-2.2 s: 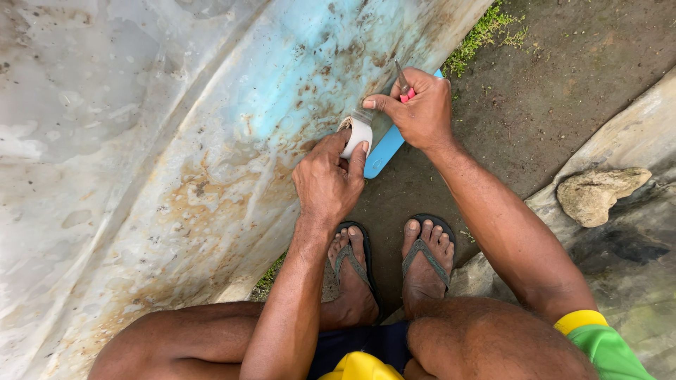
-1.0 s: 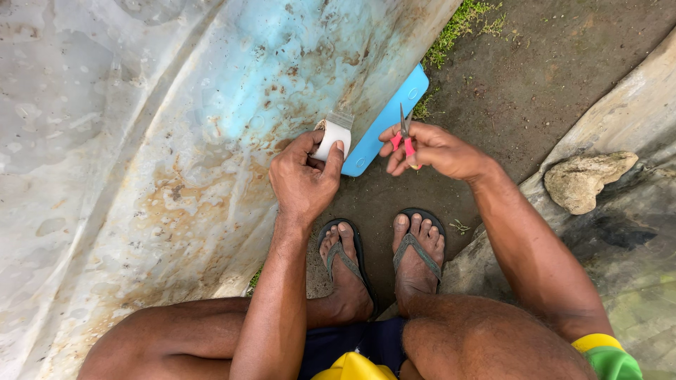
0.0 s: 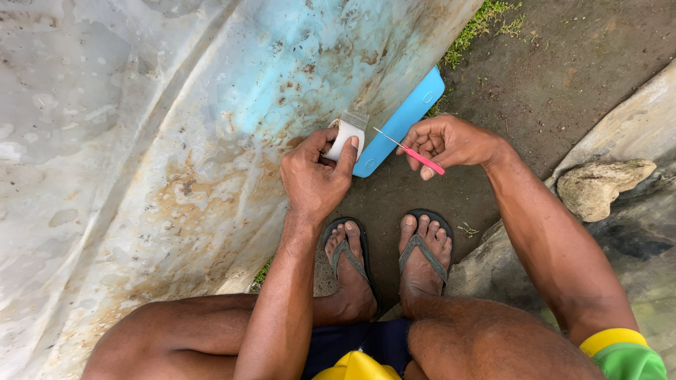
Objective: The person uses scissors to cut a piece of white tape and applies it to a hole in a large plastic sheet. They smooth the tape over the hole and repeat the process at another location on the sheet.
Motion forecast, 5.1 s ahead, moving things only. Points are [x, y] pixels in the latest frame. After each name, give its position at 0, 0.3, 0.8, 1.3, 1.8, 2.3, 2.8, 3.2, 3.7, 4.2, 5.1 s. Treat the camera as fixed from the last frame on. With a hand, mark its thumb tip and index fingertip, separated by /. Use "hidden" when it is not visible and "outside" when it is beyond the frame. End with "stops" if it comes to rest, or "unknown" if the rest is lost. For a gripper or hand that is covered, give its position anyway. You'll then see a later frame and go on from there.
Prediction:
white tape roll: [345, 140] [346, 141] [349, 141] [349, 141] [346, 142] [346, 145] [345, 149] [341, 175] [335, 168] [327, 162] [345, 158]
pink-handled scissors: [408, 150] [395, 141] [392, 138] [388, 134] [390, 138] [380, 135] [375, 134] [406, 128] hidden hidden hidden
left hand: [352, 141]/[340, 133] [352, 140]/[341, 134] [354, 140]/[344, 133] [352, 140]/[343, 131] [350, 140]/[341, 133] [350, 143]/[342, 135] [349, 148]/[342, 139] [342, 174]/[340, 169] [335, 169]/[333, 163] [322, 166]/[322, 162] [342, 160]/[341, 155]
right hand: [423, 179]/[402, 154] [414, 165]/[389, 143] [413, 162]/[386, 139] [402, 148]/[385, 136] [407, 161]/[384, 139] [393, 149]/[379, 136] [388, 152]/[374, 137] [406, 150]/[393, 126] [350, 133]/[353, 86] [358, 140]/[353, 101] [379, 91]/[394, 35]

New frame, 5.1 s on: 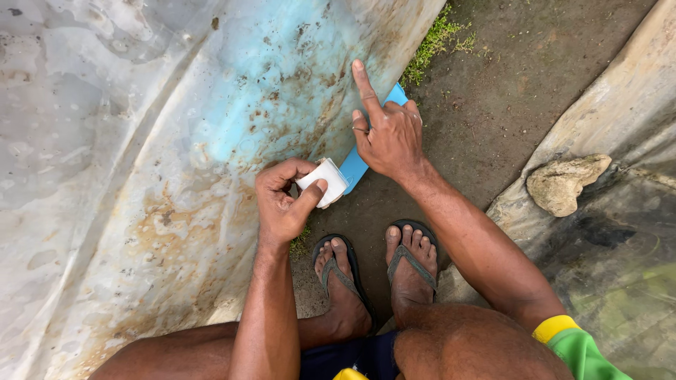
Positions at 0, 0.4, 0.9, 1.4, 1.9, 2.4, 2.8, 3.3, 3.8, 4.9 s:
white tape roll: [322, 182] [317, 181] [312, 183] [311, 182] [309, 183] [311, 180] [313, 175] [305, 173] [268, 171] [199, 175]
left hand: [319, 184]/[319, 179] [314, 183]/[313, 179] [308, 185]/[307, 181] [307, 183]/[305, 179] [304, 185]/[303, 181] [309, 182]/[307, 178] [310, 178]/[307, 174] [302, 174]/[299, 172] [263, 174]/[262, 171] [192, 180]/[193, 173]
right hand: [355, 114]/[360, 63] [343, 140]/[341, 96] [357, 129]/[356, 86] [355, 118]/[356, 75] [363, 119]/[367, 73] [354, 118]/[345, 79] [356, 115]/[349, 69] [353, 115]/[341, 71] [327, 117]/[314, 87] [239, 58]/[120, 42]

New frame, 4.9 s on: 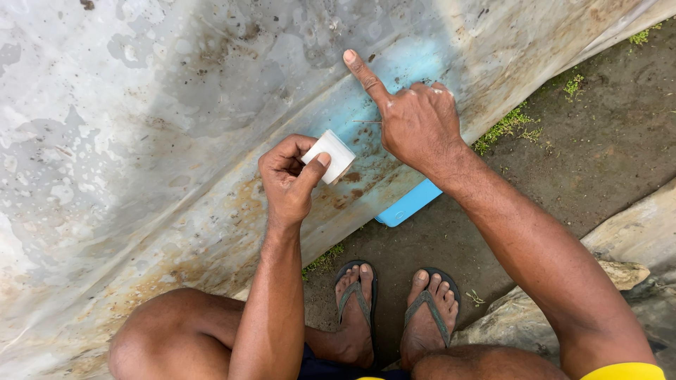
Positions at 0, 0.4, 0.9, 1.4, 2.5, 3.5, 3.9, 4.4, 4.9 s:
white tape roll: [328, 156] [334, 153] [335, 150] [339, 145] [335, 133] [338, 131] [333, 109] [316, 102] [305, 80]
pink-handled scissors: hidden [374, 90] [391, 117] hidden [420, 108] [401, 85] [389, 77] [397, 53] [380, 9]
left hand: [322, 156]/[324, 153] [329, 155]/[329, 152] [329, 152]/[329, 149] [334, 145]/[334, 143] [332, 137]/[331, 130] [345, 148]/[341, 125] [341, 113]/[333, 99] [327, 99]/[311, 95] [316, 83]/[298, 73]
right hand: [398, 105]/[357, 55] [397, 74]/[347, 16] [410, 104]/[366, 54] [404, 102]/[360, 51] [383, 94]/[370, 96] [367, 104]/[370, 107] [353, 87]/[359, 91] [358, 66]/[368, 66] [339, 26]/[351, 24]

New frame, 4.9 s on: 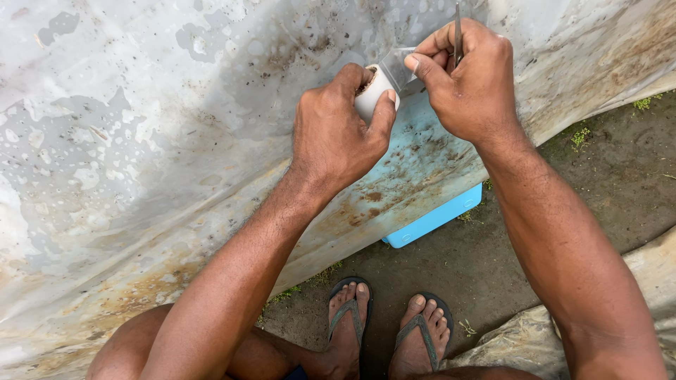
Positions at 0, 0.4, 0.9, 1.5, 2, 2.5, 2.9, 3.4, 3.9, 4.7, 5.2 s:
pink-handled scissors: [457, 55] [444, 48] [442, 45] [455, 51] [466, 56] [466, 40] [458, 51] [458, 65] [436, 201] [439, 152] [428, 135]
left hand: [386, 98]/[369, 84] [386, 86]/[366, 70] [392, 86]/[370, 72] [393, 94]/[371, 81] [392, 95]/[371, 83] [393, 90]/[373, 79] [392, 91]/[372, 79] [382, 92]/[366, 82] [378, 86]/[361, 47] [381, 83]/[365, 68] [387, 88]/[372, 75]
right hand: [415, 56]/[426, 59] [409, 51]/[423, 56] [411, 55]/[423, 59] [409, 63]/[454, 49] [414, 55]/[455, 52] [414, 44]/[450, 39] [404, 54]/[441, 48] [408, 73]/[443, 69] [411, 225]/[409, 207] [437, 191]/[422, 142] [434, 162]/[431, 145]

